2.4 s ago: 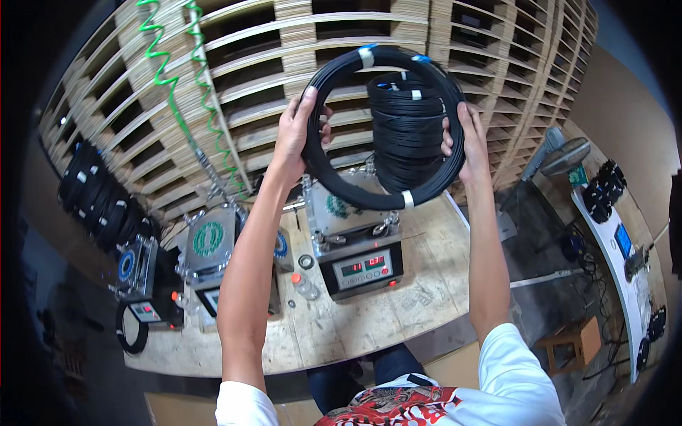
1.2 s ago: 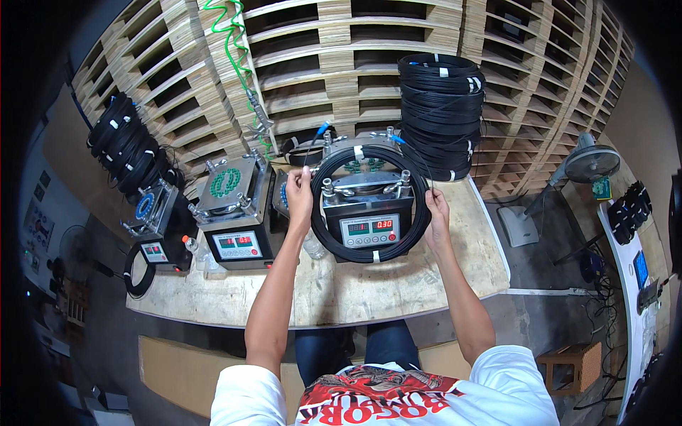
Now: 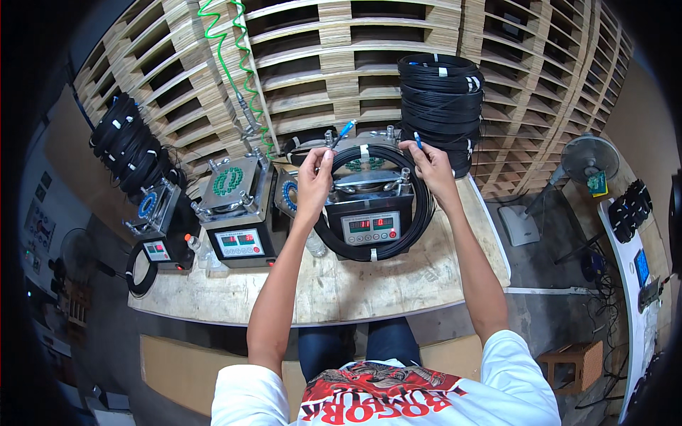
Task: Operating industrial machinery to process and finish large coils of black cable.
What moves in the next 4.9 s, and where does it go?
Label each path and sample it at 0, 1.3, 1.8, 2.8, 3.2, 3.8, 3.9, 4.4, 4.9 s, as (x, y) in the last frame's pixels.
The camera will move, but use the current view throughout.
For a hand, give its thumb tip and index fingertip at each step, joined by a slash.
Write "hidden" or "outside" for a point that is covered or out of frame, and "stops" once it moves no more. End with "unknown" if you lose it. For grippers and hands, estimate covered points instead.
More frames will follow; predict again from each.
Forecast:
black cable coil with blue connectors: (373, 202) (369, 200) (370, 203) (376, 181) (375, 208) (370, 203) stops
left hand: (329, 155)/(334, 155) (304, 160)/(302, 167) (326, 211)/(311, 203) (298, 187)/(292, 170) (310, 227)/(319, 218) (309, 225)/(321, 217) (309, 227)/(322, 217) (350, 245)/(351, 235) (377, 230)/(370, 226)
right hand: (411, 145)/(400, 147) (419, 148)/(419, 168) (416, 190)/(415, 186) (458, 177)/(450, 144) (438, 186)/(435, 178) (420, 195)/(424, 180) (421, 196)/(423, 179) (397, 255)/(400, 244) (386, 218)/(373, 213)

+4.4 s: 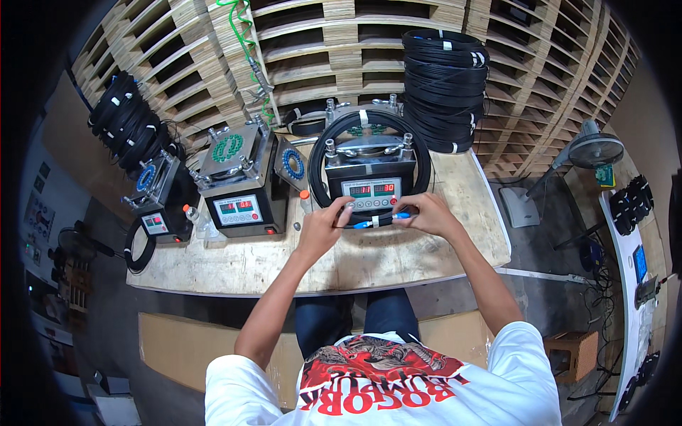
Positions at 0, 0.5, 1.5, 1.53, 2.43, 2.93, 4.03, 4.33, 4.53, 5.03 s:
left hand: (349, 211)/(351, 200) (377, 195)/(370, 191) (380, 173)/(384, 171) (380, 174)/(384, 171) (388, 173)/(390, 170) (384, 178)/(379, 178) (195, 203)/(195, 205) (209, 228)/(208, 230) (205, 231)/(203, 234) (266, 178)/(270, 177)
right hand: (397, 222)/(400, 211) (387, 182)/(373, 177) (386, 188)/(381, 205) (386, 189)/(381, 204) (388, 190)/(378, 199) (383, 196)/(379, 208) (403, 192)/(398, 201) (408, 189)/(402, 200) (405, 189)/(399, 200) (391, 186)/(383, 196)

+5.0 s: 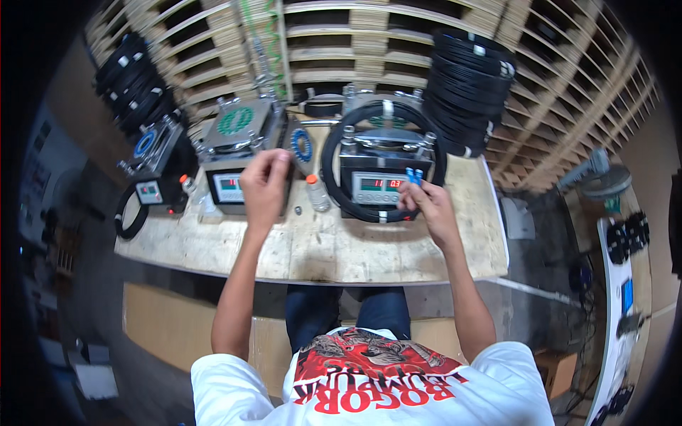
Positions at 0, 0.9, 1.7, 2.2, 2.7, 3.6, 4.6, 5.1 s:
left hand: (280, 157)/(283, 156) (284, 67)/(280, 69) (376, 101)/(379, 100) (374, 105)/(378, 101) (372, 105)/(376, 102) (374, 100)/(377, 99) (367, 87)/(368, 92) (368, 101)/(378, 97)
right hand: (409, 185)/(398, 193) (497, 117)/(496, 113) (400, 101)/(400, 100) (403, 100)/(401, 100) (397, 103)/(387, 102) (401, 110)/(399, 102) (416, 78)/(417, 85) (412, 96)/(418, 105)

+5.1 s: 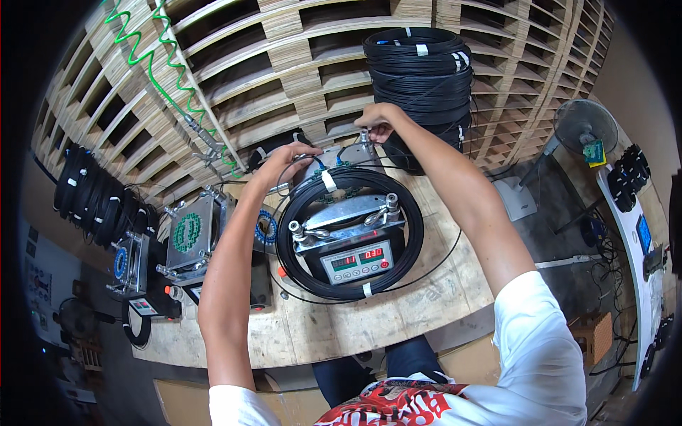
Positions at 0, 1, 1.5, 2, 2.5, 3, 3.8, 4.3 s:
metal clamp lever: (314, 234) (314, 234) (314, 234) (314, 234) (314, 234) (314, 234) (314, 234) (299, 234)
left hand: (310, 161)/(320, 151) (293, 167)/(319, 156) (287, 130)/(305, 135) (277, 147)/(290, 145) (280, 147)/(286, 154) (274, 147)/(285, 160) (273, 180)/(276, 171) (316, 237)/(309, 234)
right hand: (358, 130)/(369, 137) (368, 126)/(360, 127) (359, 127)/(362, 115) (358, 132)/(364, 116) (359, 131)/(368, 114) (354, 130)/(362, 115) (390, 112)/(385, 101) (399, 197)/(390, 185)

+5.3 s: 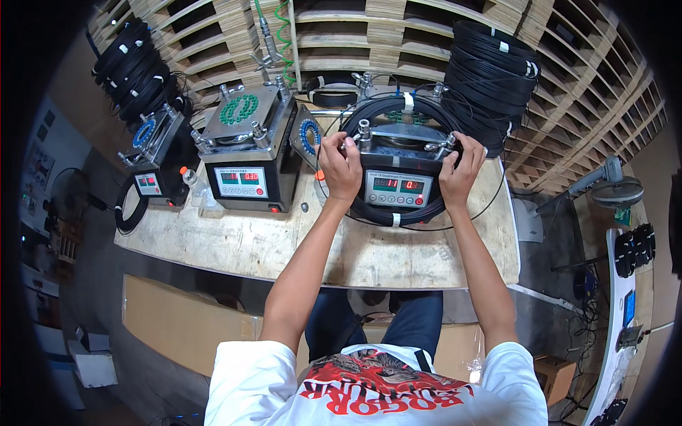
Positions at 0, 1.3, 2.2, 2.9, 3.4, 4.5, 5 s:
metal clamp lever: (439, 146) (460, 151) stops
left hand: (352, 143)/(344, 136) (347, 137)/(340, 137) (347, 138)/(339, 138) (349, 135)/(340, 134) (350, 136)/(341, 136) (318, 162)/(319, 154) (335, 119)/(337, 109)
right hand: (455, 154)/(457, 134) (460, 161)/(464, 155) (458, 155)/(464, 151) (412, 201)/(422, 194) (411, 198)/(420, 192) (463, 198)/(464, 192) (465, 103)/(459, 92)

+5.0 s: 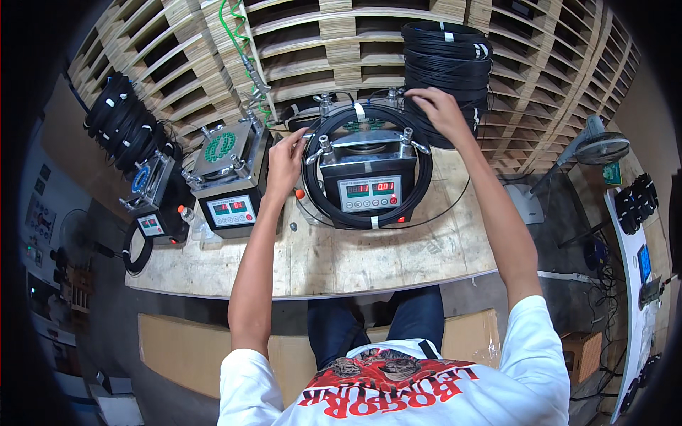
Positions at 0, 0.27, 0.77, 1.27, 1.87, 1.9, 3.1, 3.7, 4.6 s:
left hand: (303, 141)/(304, 131) (307, 134)/(307, 129) (313, 106)/(303, 97) (330, 102)/(329, 100) (341, 105)/(344, 106) (341, 105)/(343, 105) (320, 104)/(317, 103) (320, 107)/(310, 105) (324, 111)/(311, 107)
right hand: (417, 99)/(410, 91) (396, 106)/(382, 97) (391, 104)/(383, 99) (405, 107)/(397, 99) (401, 109)/(393, 101) (401, 108)/(394, 101) (411, 119)/(398, 109) (405, 106)/(400, 96) (400, 101)/(394, 96)

